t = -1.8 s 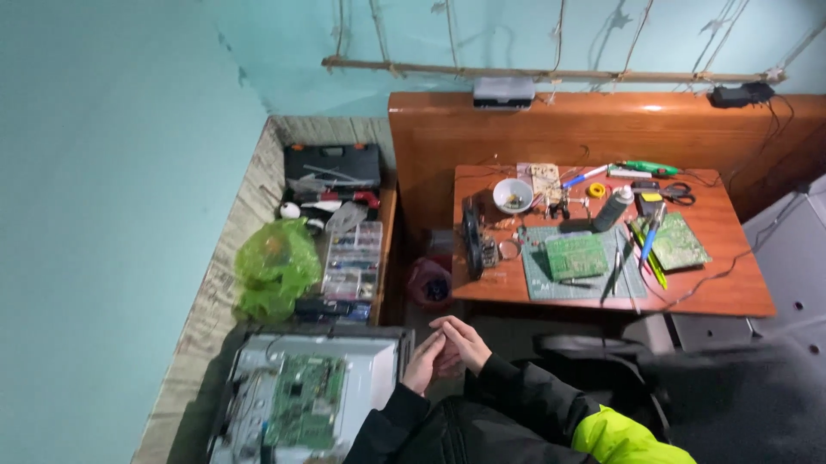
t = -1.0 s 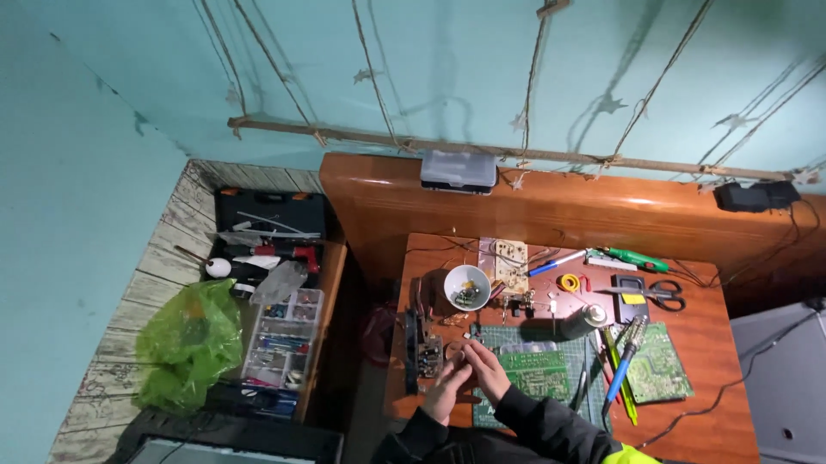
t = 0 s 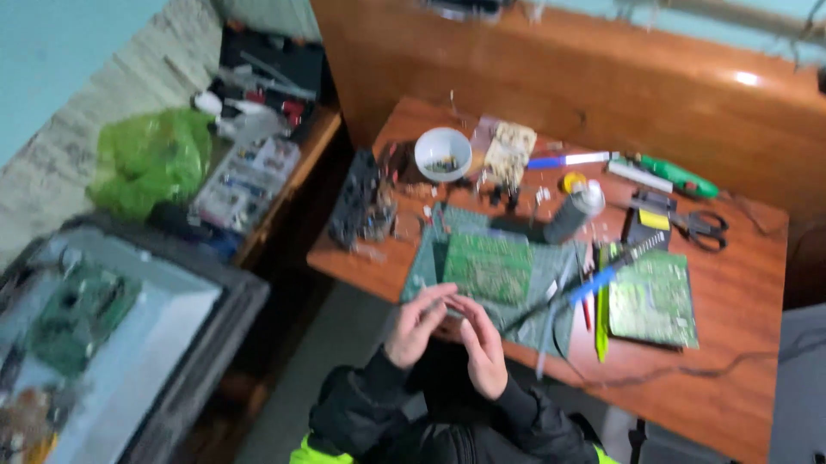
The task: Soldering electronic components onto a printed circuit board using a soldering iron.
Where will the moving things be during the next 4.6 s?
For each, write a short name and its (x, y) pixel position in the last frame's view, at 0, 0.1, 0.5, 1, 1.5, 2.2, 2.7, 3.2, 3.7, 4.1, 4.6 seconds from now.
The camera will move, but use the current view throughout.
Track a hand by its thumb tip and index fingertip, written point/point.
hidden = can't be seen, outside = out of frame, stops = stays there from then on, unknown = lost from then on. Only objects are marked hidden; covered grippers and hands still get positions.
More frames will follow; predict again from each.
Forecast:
left hand: (444, 305)/(455, 288) (448, 319)/(457, 301) (438, 342)/(444, 331) (427, 276)/(431, 269) (437, 261)/(440, 255) (420, 234)/(433, 239) (405, 254)/(423, 253) (424, 262)/(426, 258) (437, 269)/(438, 255) (432, 270)/(432, 255) (435, 276)/(432, 259)
right hand: (464, 322)/(452, 298) (477, 341)/(464, 313) (491, 360)/(475, 358) (454, 320)/(441, 323) (439, 287)/(430, 295) (435, 274)/(437, 288) (438, 285)/(448, 302) (442, 290)/(436, 297) (448, 287)/(439, 292) stops

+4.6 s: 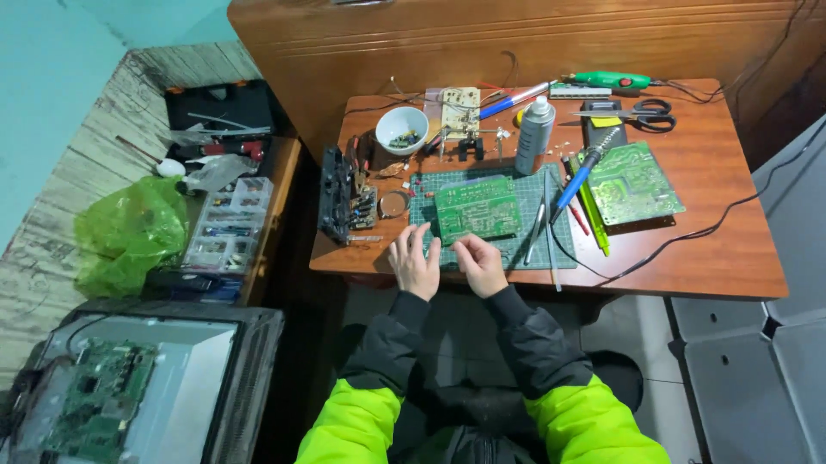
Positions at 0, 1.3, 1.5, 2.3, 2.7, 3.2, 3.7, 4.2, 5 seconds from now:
left hand: (437, 239)/(429, 226) (447, 215)/(455, 205) (450, 205)/(456, 195) (454, 227)/(449, 207) (460, 239)/(452, 215) (458, 227)/(449, 201) (452, 230)/(439, 204) (445, 212)/(436, 193) (441, 213)/(430, 194)
right hand: (456, 243)/(450, 250) (461, 234)/(460, 245) (463, 227)/(463, 240) (464, 238)/(469, 251) (465, 240)/(466, 250) (464, 234)/(462, 247) (460, 239)/(459, 249) (466, 234)/(464, 245) (466, 236)/(474, 250)

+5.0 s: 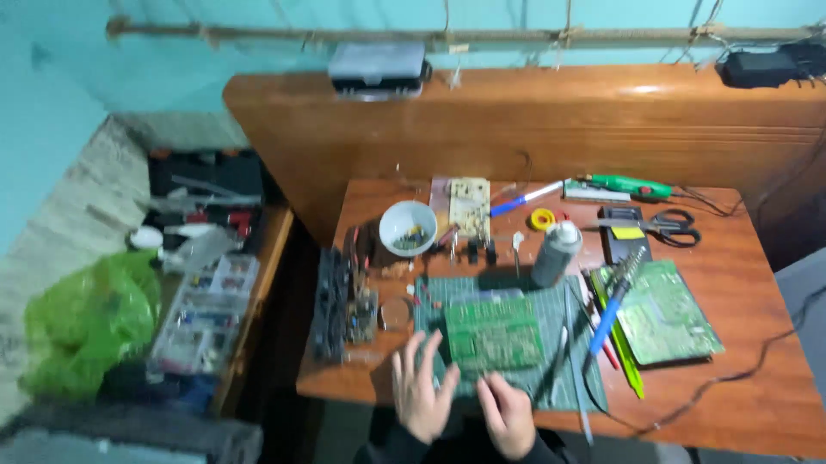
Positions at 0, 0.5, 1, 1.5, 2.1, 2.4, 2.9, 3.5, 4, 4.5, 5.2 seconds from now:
left hand: (454, 364)/(439, 334) (458, 361)/(448, 331) (460, 364)/(447, 329) (459, 365)/(444, 329) (461, 365)/(445, 328) (461, 364)/(444, 328) (463, 367)/(442, 327) (483, 394)/(463, 349) (473, 360)/(456, 331) (494, 364)/(486, 327) (484, 382)/(484, 376)
right hand: (480, 385)/(489, 403) (477, 380)/(480, 394) (478, 385)/(473, 392) (479, 389)/(472, 395) (480, 390)/(473, 394) (477, 392)/(472, 397) (476, 390)/(470, 397) (479, 391)/(474, 403) (476, 399)/(475, 412) (464, 419)/(481, 433) (518, 405)/(515, 398)

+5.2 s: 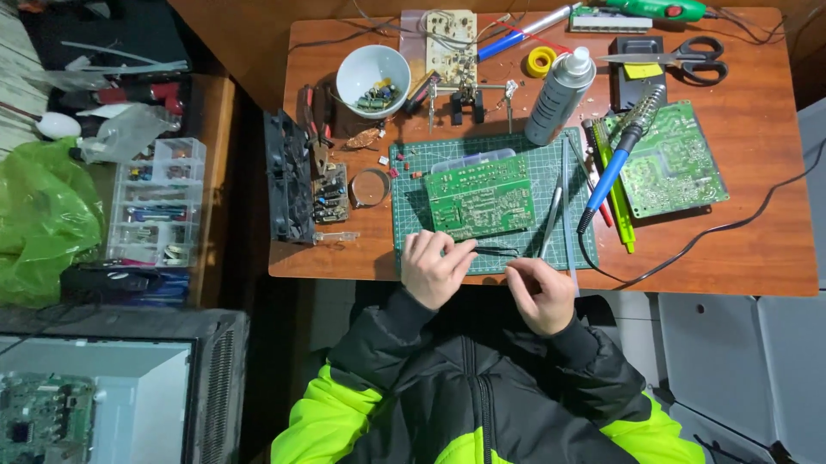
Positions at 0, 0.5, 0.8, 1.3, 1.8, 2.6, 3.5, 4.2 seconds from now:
black tweezers: (489, 250) (489, 250) (489, 250) (482, 250) (479, 252) (416, 246) hidden hidden
left hand: (472, 252)/(473, 246) (473, 238)/(466, 214) (470, 227)/(460, 207) (472, 251)/(468, 250) (466, 253)/(456, 251) (406, 250)/(399, 247) (471, 242)/(468, 244) (474, 246)/(470, 248)
right hand: (508, 271)/(505, 264) (505, 261)/(506, 257) (503, 254)/(506, 242) (504, 253)/(499, 248) (530, 249)/(523, 237) (532, 243)/(532, 226) (528, 238)/(535, 215) (536, 240)/(549, 211)

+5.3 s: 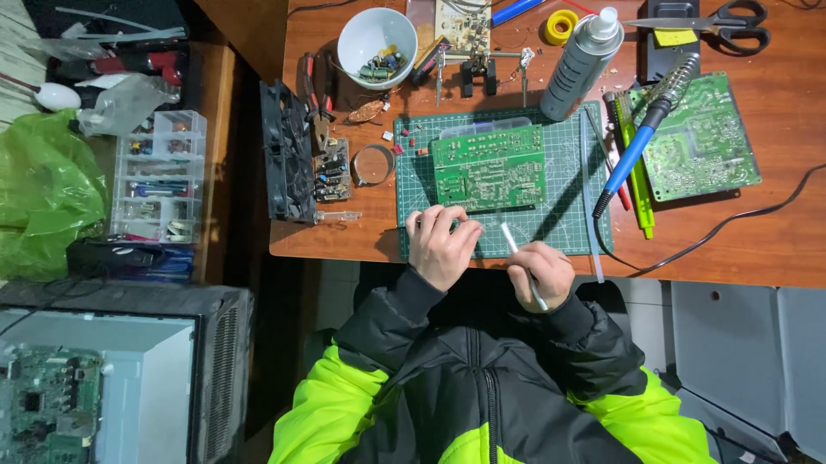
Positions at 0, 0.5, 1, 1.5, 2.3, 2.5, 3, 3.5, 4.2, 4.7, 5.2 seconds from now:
left hand: (481, 226)/(473, 226) (479, 226)/(475, 226) (478, 228)/(490, 222) (484, 226)/(485, 227) (478, 225)/(478, 228) stops

